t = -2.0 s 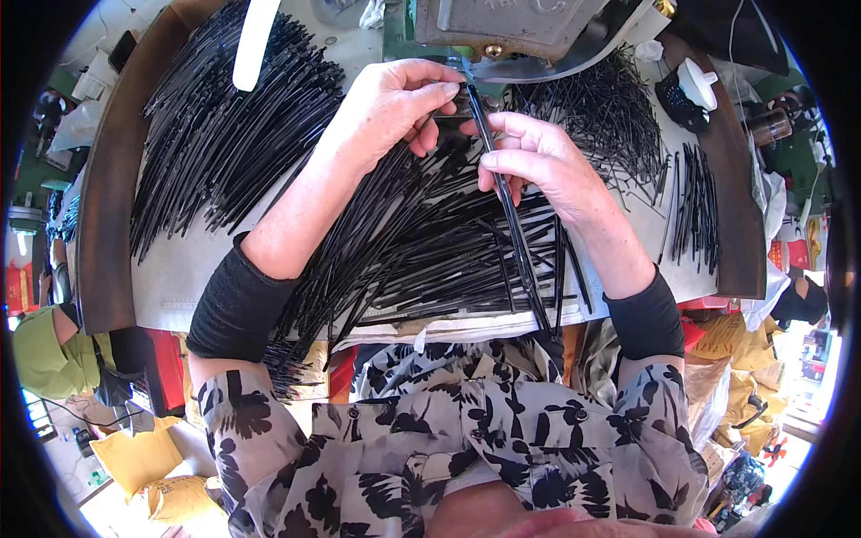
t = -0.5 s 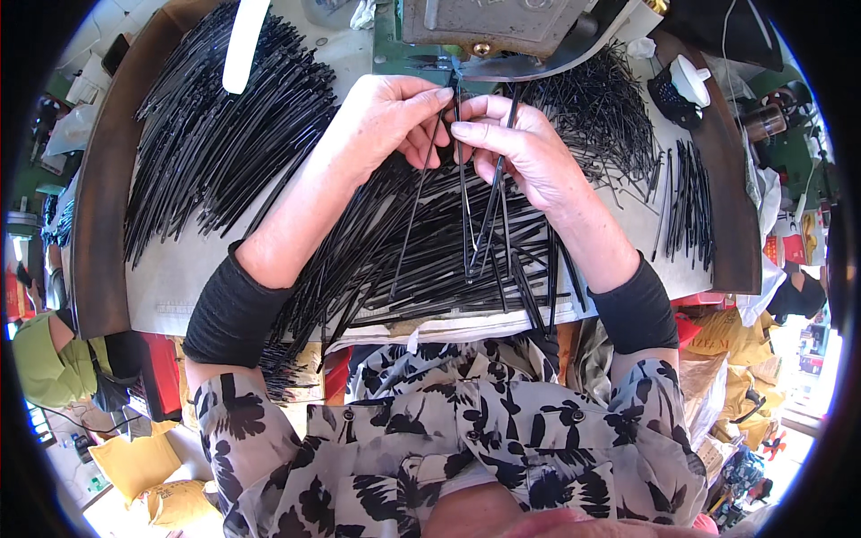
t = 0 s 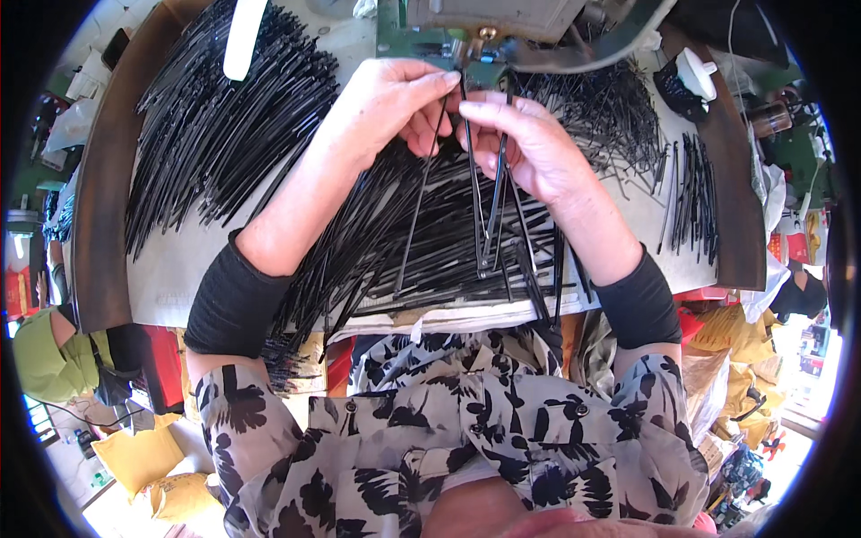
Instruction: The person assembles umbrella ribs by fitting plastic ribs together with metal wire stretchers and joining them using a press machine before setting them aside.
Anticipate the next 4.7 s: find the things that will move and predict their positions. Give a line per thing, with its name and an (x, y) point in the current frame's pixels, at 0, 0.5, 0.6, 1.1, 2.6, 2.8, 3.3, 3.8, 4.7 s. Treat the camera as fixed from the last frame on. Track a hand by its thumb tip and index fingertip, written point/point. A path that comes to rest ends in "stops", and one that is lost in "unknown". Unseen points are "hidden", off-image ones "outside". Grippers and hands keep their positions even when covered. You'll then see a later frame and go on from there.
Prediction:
black folding umbrella rib assembly: (492, 199) (572, 191) (615, 174) hidden hidden hidden hidden hidden hidden
short black rib: hidden hidden hidden hidden (486, 138) (468, 128) (441, 130) (429, 130) (418, 109)
metal wire stretcher: hidden hidden hidden hidden (538, 111) (524, 113) (486, 119) (476, 119) (476, 99)
left hand: (461, 76)/(459, 99) (469, 114)/(458, 120) (462, 125)/(455, 122) (472, 159)/(465, 152) (471, 150)/(471, 135) (469, 142)/(479, 121) (453, 124)/(455, 130) (452, 105)/(453, 125) (449, 80)/(453, 101)
right hand: (470, 103)/(460, 116) (573, 100)/(551, 106) (612, 106)/(592, 114) (642, 150)/(641, 136) (541, 117)/(545, 111) (529, 120)/(529, 109) (499, 123)/(489, 118) (486, 121)/(473, 119) (489, 96)/(474, 96)

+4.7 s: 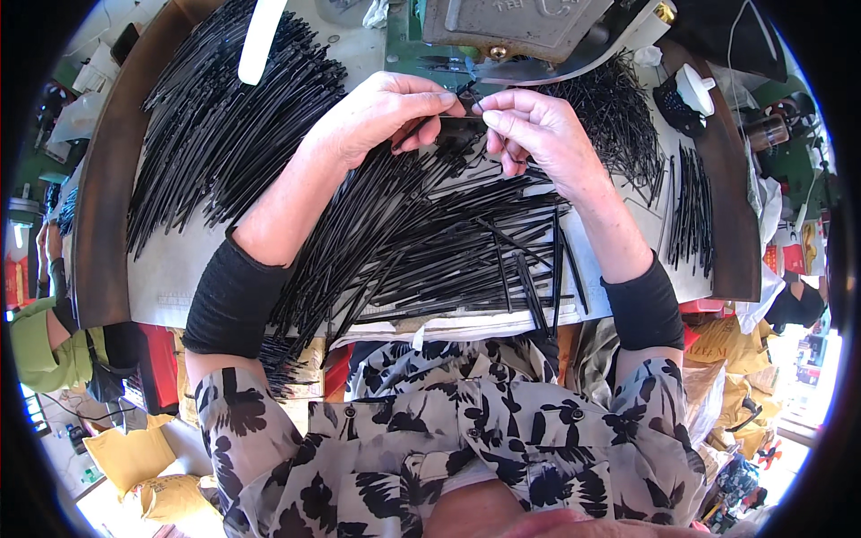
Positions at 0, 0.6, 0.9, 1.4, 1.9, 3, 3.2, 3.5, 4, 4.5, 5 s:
short black rib: (425, 122) (504, 139) (520, 133) (487, 194) (501, 189) hidden hidden hidden hidden hidden hidden
metal wire stretcher: (482, 114) (476, 122) (473, 126) (468, 134) (472, 124) hidden hidden hidden hidden hidden hidden
long black umbrella rib: hidden hidden hidden (380, 135) (412, 140) (431, 157) (444, 139) (464, 117) (459, 87) (468, 85) (463, 122)
left hand: (456, 95)/(459, 116) (487, 120)/(488, 140) (344, 109)/(338, 99) (411, 107)/(412, 94) (454, 99)/(462, 88) (465, 140)/(449, 152) (468, 139)/(450, 156) (464, 123)/(448, 141) (447, 87)/(442, 106) (455, 87)/(445, 106) (434, 141)/(414, 127)
right hand: (494, 113)/(479, 111) (541, 95)/(526, 89) (552, 84)/(528, 81) (471, 144)/(454, 142) (475, 140)/(459, 133) (478, 149)/(471, 147) (502, 125)/(485, 121) (518, 103)/(497, 105) (537, 86)/(517, 85) (549, 83)/(527, 75) (493, 147)/(491, 131)

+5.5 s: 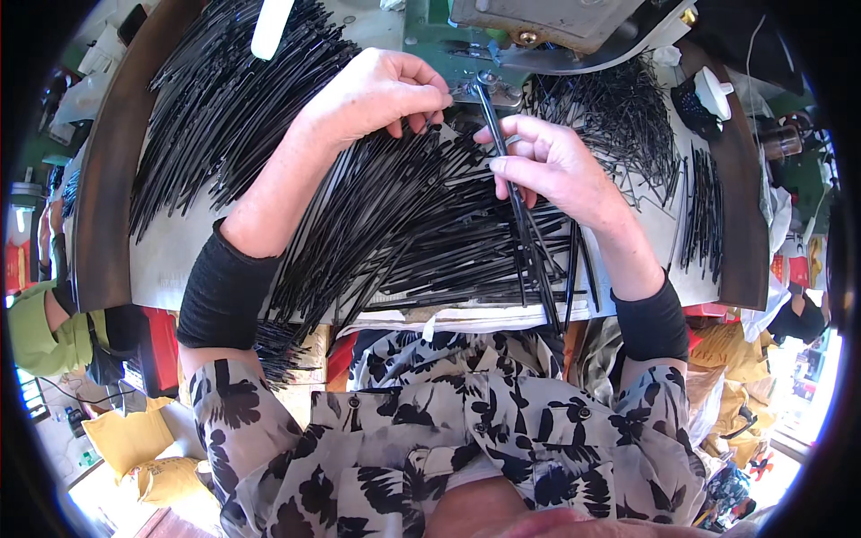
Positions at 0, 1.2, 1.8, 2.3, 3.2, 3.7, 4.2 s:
thin black tipped rib: (406, 129) (369, 170) stops
left hand: (448, 98)/(443, 95) (467, 74)/(479, 67) (473, 76)/(482, 66) (473, 77)/(482, 64) unknown
right hand: (500, 162)/(483, 142) (506, 143)/(486, 127) stops

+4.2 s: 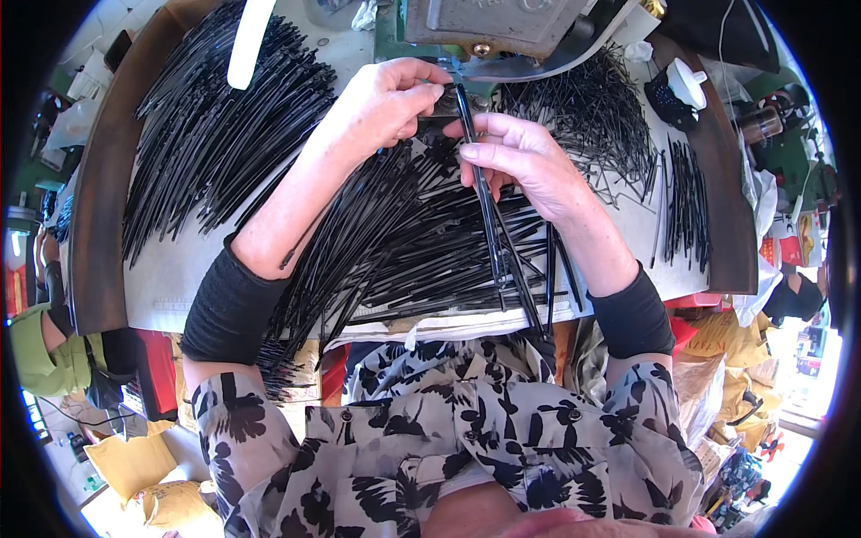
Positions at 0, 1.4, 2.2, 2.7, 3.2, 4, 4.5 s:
long black umbrella rib: (484, 195) (513, 182) (495, 193) (499, 199) (494, 200) (491, 206) (629, 191)
thin black tipped rib: (344, 186) (344, 181) (382, 176) (428, 203) (428, 204) (446, 206) hidden
left hand: (440, 90)/(446, 79) (443, 87)/(451, 80) (450, 93)/(444, 110) (458, 100)/(462, 120) (456, 96)/(456, 129) (461, 96)/(456, 118) (468, 154)/(465, 144)
right hand: (466, 148)/(448, 136) (488, 141)/(462, 118) (474, 137)/(463, 138) (469, 125)/(465, 129) (461, 124)/(456, 126) (464, 116)/(453, 132) (610, 144)/(590, 149)

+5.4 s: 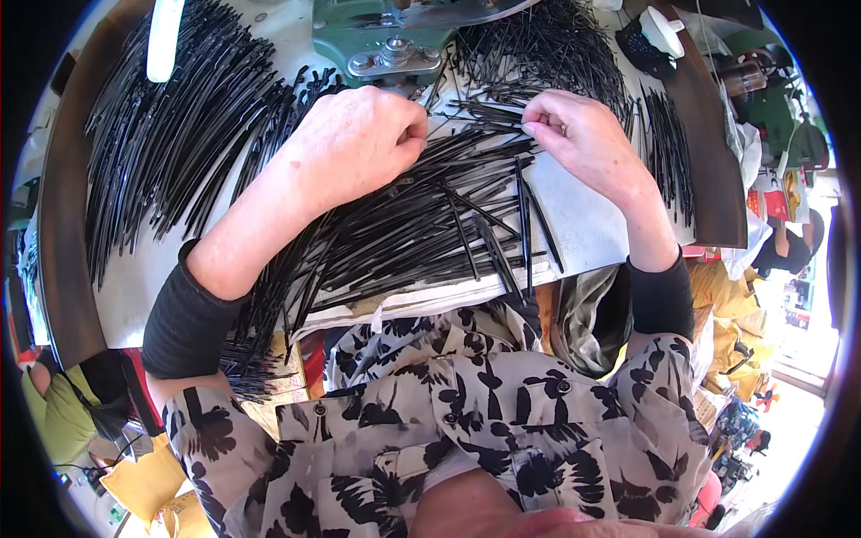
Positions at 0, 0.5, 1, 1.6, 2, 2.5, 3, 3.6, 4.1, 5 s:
short black rib: hidden hidden hidden hidden (447, 93) (392, 92) (387, 98) (381, 103) (378, 101) (366, 80)
metal wire stretcher: hidden hidden hidden (542, 76) (503, 92) (436, 99) (441, 96) (446, 101) (446, 98) (448, 73)
left hand: (414, 141)/(408, 132) (424, 117)/(415, 108) (491, 123)/(483, 116) (480, 113)/(475, 110) (459, 84)/(455, 73) (408, 56)/(415, 61) (400, 67)/(412, 71) (399, 71)/(408, 79) (401, 70)/(410, 73) (395, 43)/(396, 66)
right hand: (537, 129)/(536, 124) (523, 116)/(524, 112) (609, 63)/(606, 60) (548, 79)/(548, 76) (518, 102)/(515, 91) (441, 112)/(442, 106) (435, 87)/(425, 88) (437, 81)/(419, 93) (435, 75)/(416, 93) (434, 49)/(415, 62)

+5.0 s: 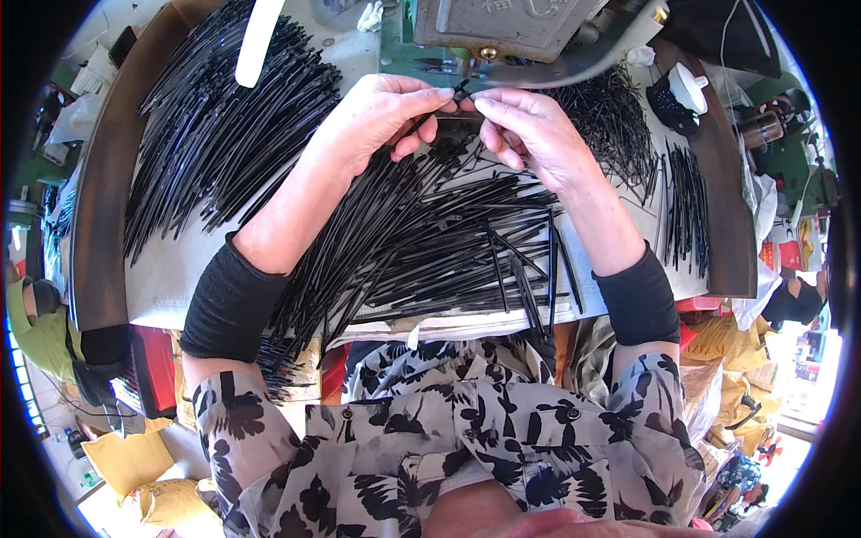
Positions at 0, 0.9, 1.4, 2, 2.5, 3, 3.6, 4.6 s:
short black rib: (424, 121) (541, 152) (492, 196) (508, 192) (512, 193) (509, 192) hidden hidden
metal wire stretcher: (495, 124) (472, 136) (459, 143) (468, 132) (471, 131) (466, 128) hidden hidden
long black umbrella rib: hidden hidden (412, 114) (426, 106) (421, 119) (389, 147) (417, 165) (454, 90)
left hand: (453, 92)/(451, 112) (329, 135)/(323, 126) (406, 128)/(394, 110) (429, 116)/(416, 97) (436, 117)/(422, 106) (441, 112)/(436, 123) (454, 144)/(433, 156) (428, 87)/(426, 105)
right hand: (485, 101)/(466, 110) (532, 93)/(506, 93) (462, 145)/(443, 147) (470, 135)/(452, 134) (472, 135)/(454, 134) (469, 141)/(449, 148) (476, 142)/(462, 141) (532, 87)/(511, 87)

